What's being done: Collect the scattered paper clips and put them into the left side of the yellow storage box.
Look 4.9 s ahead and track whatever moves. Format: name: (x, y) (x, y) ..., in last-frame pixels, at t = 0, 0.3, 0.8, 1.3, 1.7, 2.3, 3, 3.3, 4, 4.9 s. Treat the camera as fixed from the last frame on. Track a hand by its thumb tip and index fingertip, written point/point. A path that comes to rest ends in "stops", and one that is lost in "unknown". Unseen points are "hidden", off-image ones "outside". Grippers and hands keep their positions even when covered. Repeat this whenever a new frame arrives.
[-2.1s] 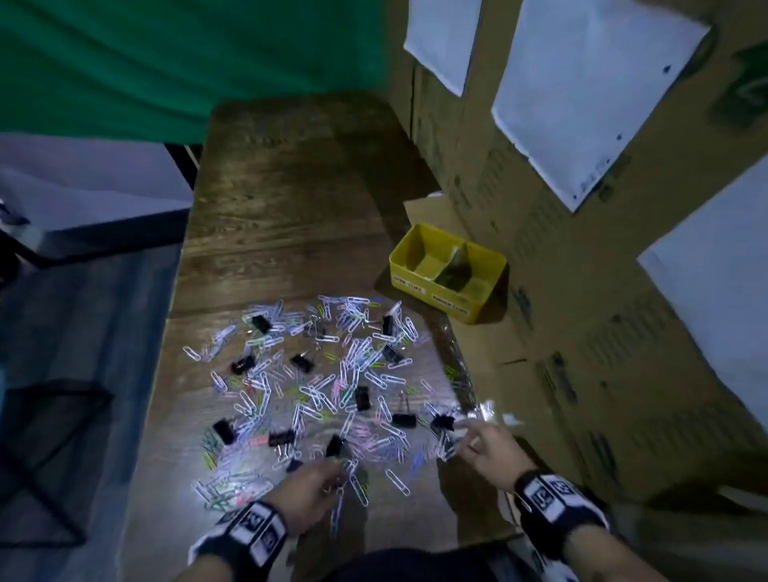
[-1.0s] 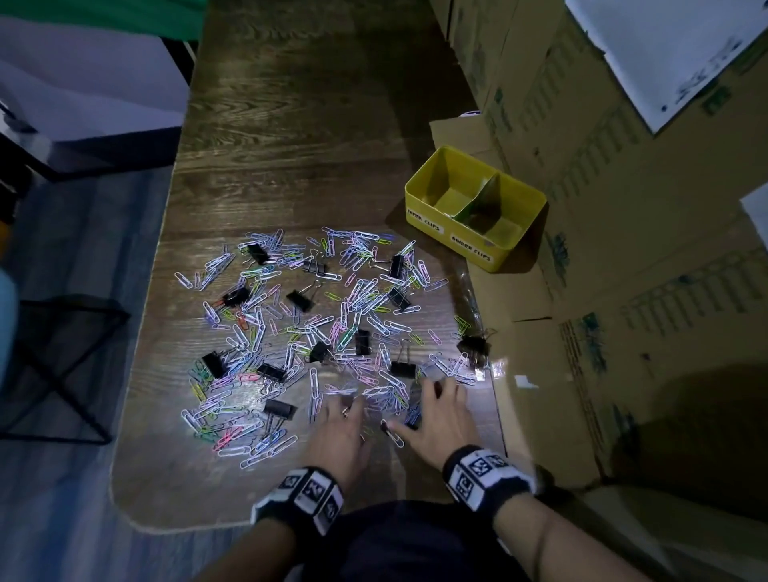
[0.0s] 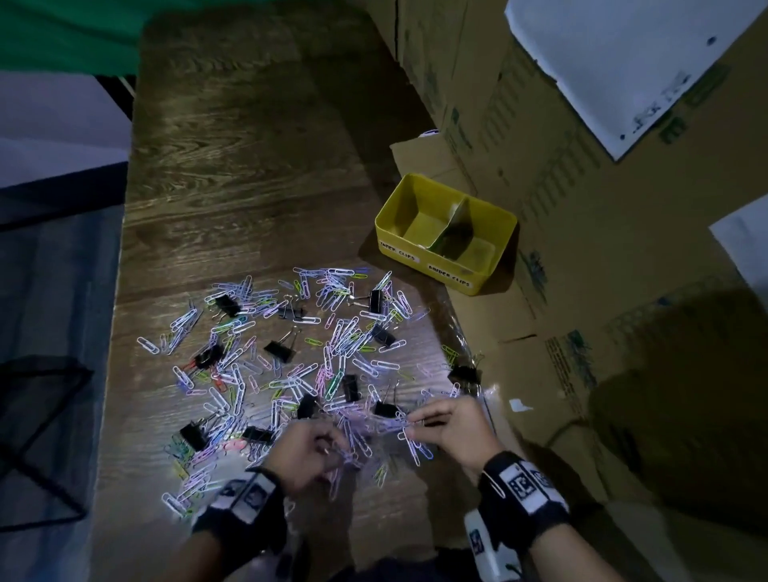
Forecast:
black binder clip: (464, 377) (464, 377) (464, 377) (464, 377) hidden hidden (478, 371) (489, 348) (495, 347) (495, 347)
black binder clip: (377, 301) (377, 301) (377, 301) (377, 301) (375, 301) (321, 321) (322, 306) stops
black binder clip: (383, 336) (383, 336) (383, 336) (391, 337) (390, 331) (356, 330) (316, 328) stops
bunch of paper clips: (406, 426) (434, 338) (431, 187) (408, 239) (416, 238) stops
bunch of paper clips: (344, 455) (357, 290) (418, 230) hidden hidden hidden hidden hidden hidden hidden
bunch of paper clips: hidden hidden hidden hidden hidden hidden hidden hidden (421, 368) (434, 337)
bunch of paper clips: hidden hidden hidden hidden hidden hidden hidden hidden (410, 361) (373, 323)
left hand: (334, 463)/(344, 458) (369, 302)/(367, 291) (422, 232)/(430, 230) (390, 354)/(389, 325) (379, 333)/(375, 329) (315, 327)/(327, 316) (423, 384)/(429, 350) (377, 439)/(384, 422) (405, 367)/(408, 344) (376, 308)/(379, 303)
right hand: (404, 433)/(407, 423) (440, 336)/(449, 319) (433, 178)/(440, 166) (395, 231)/(388, 223) (413, 316)/(392, 283) (401, 349)/(388, 310) (481, 379)/(469, 367) (490, 363)/(483, 342) (419, 401)/(427, 355) (428, 349)/(438, 343)

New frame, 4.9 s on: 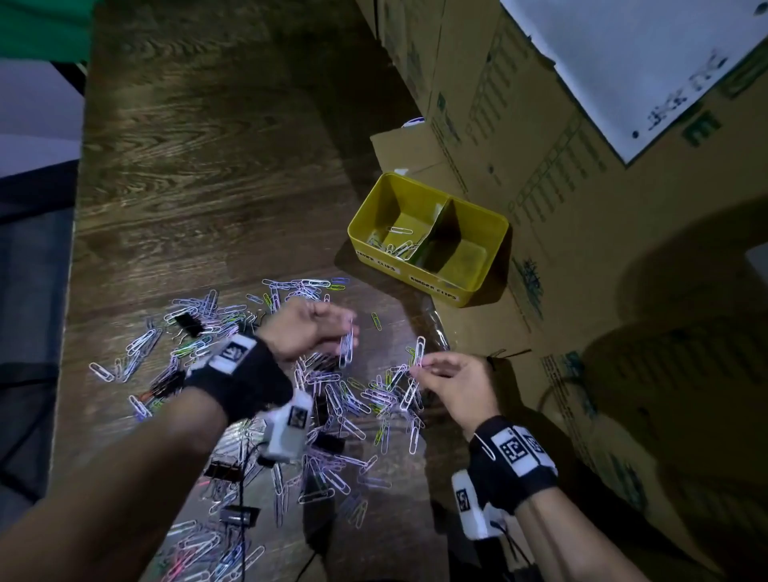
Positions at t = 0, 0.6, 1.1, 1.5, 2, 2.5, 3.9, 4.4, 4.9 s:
bunch of paper clips: (415, 359) (431, 179) (375, 244) (379, 248) (379, 248) (379, 248) (379, 248) hidden hidden
bunch of paper clips: (347, 346) (397, 235) hidden hidden hidden hidden hidden hidden hidden
bunch of paper clips: hidden hidden hidden hidden hidden (357, 416) (328, 342) (381, 229) hidden
bunch of paper clips: hidden hidden hidden hidden hidden (391, 412) (397, 373) (409, 235) (373, 249)
left hand: (349, 329)/(353, 322) (391, 229)/(398, 225) (360, 322)/(377, 312) (405, 387)/(413, 350) (406, 436)/(428, 397) (339, 417)/(363, 371) (333, 350)/(328, 348) (386, 237)/(382, 235) (355, 330)/(361, 327)
right hand: (409, 373)/(419, 367) (425, 181)/(438, 166) (375, 245)/(378, 219) (386, 249)/(378, 236) (418, 380)/(405, 349) (374, 462)/(410, 383) (392, 387)/(399, 370) (401, 248)/(406, 229) (370, 234)/(379, 224)

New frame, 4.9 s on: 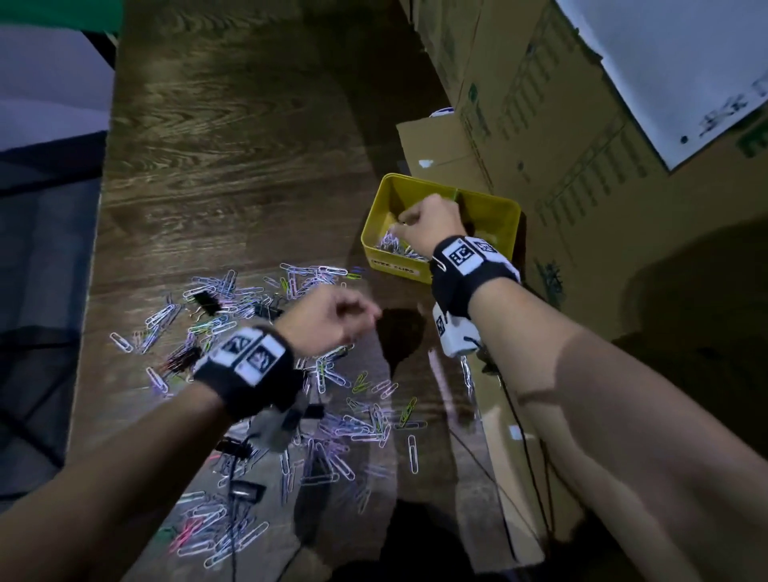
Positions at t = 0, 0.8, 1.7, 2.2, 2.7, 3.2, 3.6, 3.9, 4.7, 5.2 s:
bunch of paper clips: hidden hidden (361, 431) (366, 435) (347, 417) (333, 340) (413, 221) (404, 243) hidden hidden
bunch of paper clips: hidden hidden (379, 435) (384, 437) (389, 417) (398, 384) (425, 281) (435, 208) hidden hidden
left hand: (372, 320)/(379, 318) (337, 472)/(332, 486) (350, 450)/(357, 406) (354, 438)/(360, 427) (337, 423)/(344, 412) (325, 350)/(337, 334) (408, 220)/(411, 211) (396, 231)/(410, 232) (263, 411)/(268, 397) (237, 466)/(235, 444)
right hand: (392, 224)/(402, 215) (376, 482)/(384, 486) (361, 462)/(398, 394) (402, 437)/(388, 416) (394, 425)/(393, 409) (401, 401)/(401, 385) (424, 303)/(434, 273) (425, 214)/(427, 202) (292, 438)/(283, 416) (234, 519)/(245, 482)

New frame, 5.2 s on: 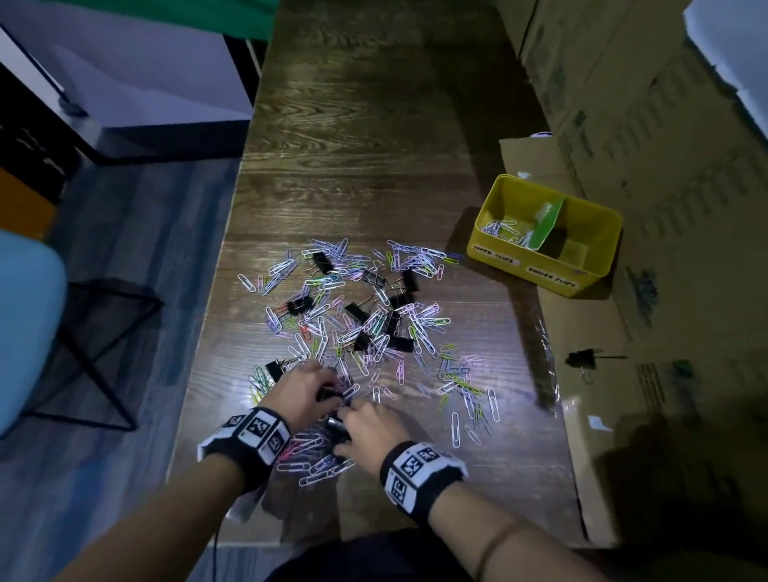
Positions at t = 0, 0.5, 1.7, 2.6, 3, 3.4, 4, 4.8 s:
black binder clip: (329, 394) (339, 356) (341, 344) stops
black binder clip: (336, 427) (384, 358) (405, 343) stops
bunch of paper clips: hidden hidden (406, 415) (419, 385) (439, 349) (522, 207) (521, 225) hidden
bunch of paper clips: hidden hidden (425, 421) (449, 391) (483, 363) (555, 265) (517, 206) (513, 231)
left hand: (341, 400)/(338, 384) (336, 361)/(333, 350) (403, 438)/(407, 391) (414, 382)/(418, 379) (430, 343)/(429, 340) (509, 217)/(504, 206) (490, 245)/(500, 244) (434, 419)/(425, 426)
right hand: (338, 443)/(345, 417) (385, 363)/(385, 353) (400, 454)/(441, 382) (454, 394)/(460, 381) (491, 368)/(499, 351) (572, 271)/(585, 251) (522, 198)/(526, 190) (421, 460)/(423, 458)

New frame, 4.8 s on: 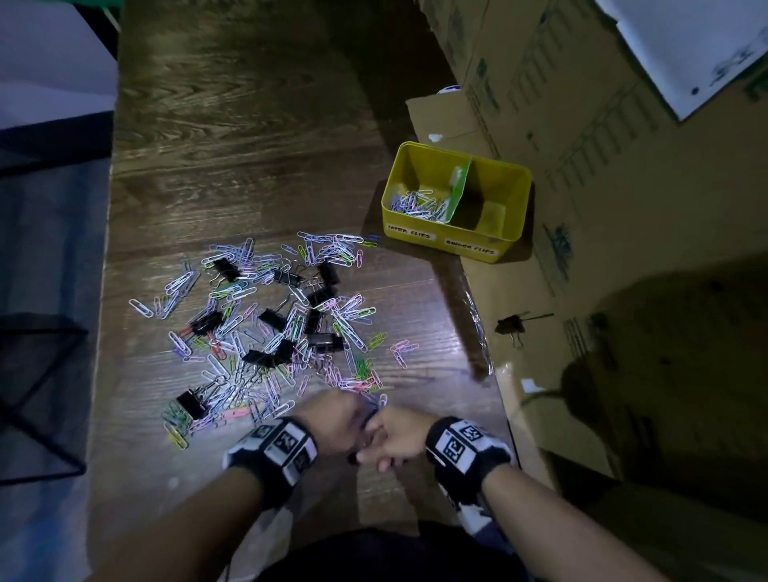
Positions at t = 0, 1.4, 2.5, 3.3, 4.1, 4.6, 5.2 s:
black binder clip: (312, 322) (312, 322) hidden (295, 314) stops
bunch of paper clips: hidden (400, 359) (407, 199) (414, 204) hidden hidden hidden
bunch of paper clips: hidden hidden hidden hidden (366, 387) (361, 381) (347, 342)
bunch of paper clips: hidden hidden hidden (365, 357) (383, 383) (378, 382) (394, 351)
left hand: (365, 420)/(359, 427) (337, 381)/(335, 371) (361, 276)/(366, 270) (290, 347)/(305, 319) (368, 420)/(373, 358) (357, 386)/(366, 370) (347, 344)/(348, 337)
right hand: (359, 463)/(363, 459) (393, 375)/(396, 360) (418, 199)/(412, 189) (363, 384)/(350, 341) (371, 423)/(390, 347) (384, 385)/(379, 375) (391, 363)/(392, 349)

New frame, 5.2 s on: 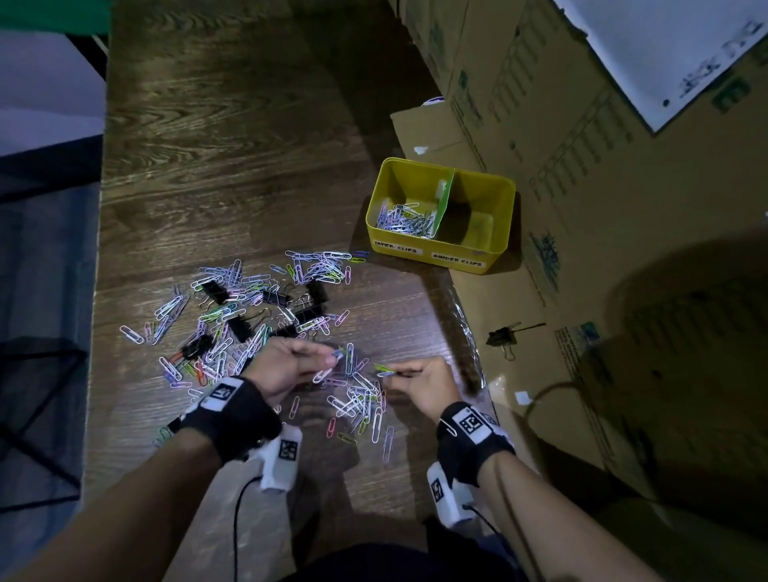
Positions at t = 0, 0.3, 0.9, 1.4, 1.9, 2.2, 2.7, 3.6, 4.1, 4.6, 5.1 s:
bunch of paper clips: (335, 364) (371, 232) (387, 209) hidden hidden hidden hidden hidden hidden hidden hidden
bunch of paper clips: (384, 370) (407, 312) (412, 182) (386, 223) hidden hidden hidden hidden hidden hidden hidden
bunch of paper clips: hidden hidden hidden (367, 410) (353, 413) (353, 415) (352, 420) (338, 325) (404, 221) hidden hidden
bunch of paper clips: hidden hidden hidden hidden (370, 409) (368, 414) (372, 413) (411, 341) (440, 201) (392, 212) (402, 219)
left hand: (334, 366)/(335, 358) (369, 245)/(370, 234) (365, 212)/(383, 206) (344, 397)/(370, 363) (355, 447)/(349, 395) (359, 447)/(353, 381) (339, 418)/(346, 413) (343, 337)/(336, 320) (410, 210)/(410, 206) (363, 242)/(372, 240) (337, 450)/(348, 416)
right hand: (382, 382)/(382, 367) (403, 328)/(405, 309) (416, 183)/(415, 173) (375, 235)/(368, 214) (369, 461)/(380, 445) (356, 449)/(370, 381) (372, 421)/(363, 405) (391, 356)/(397, 344) (412, 214)/(420, 197) (396, 211)/(396, 207) (385, 454)/(355, 384)

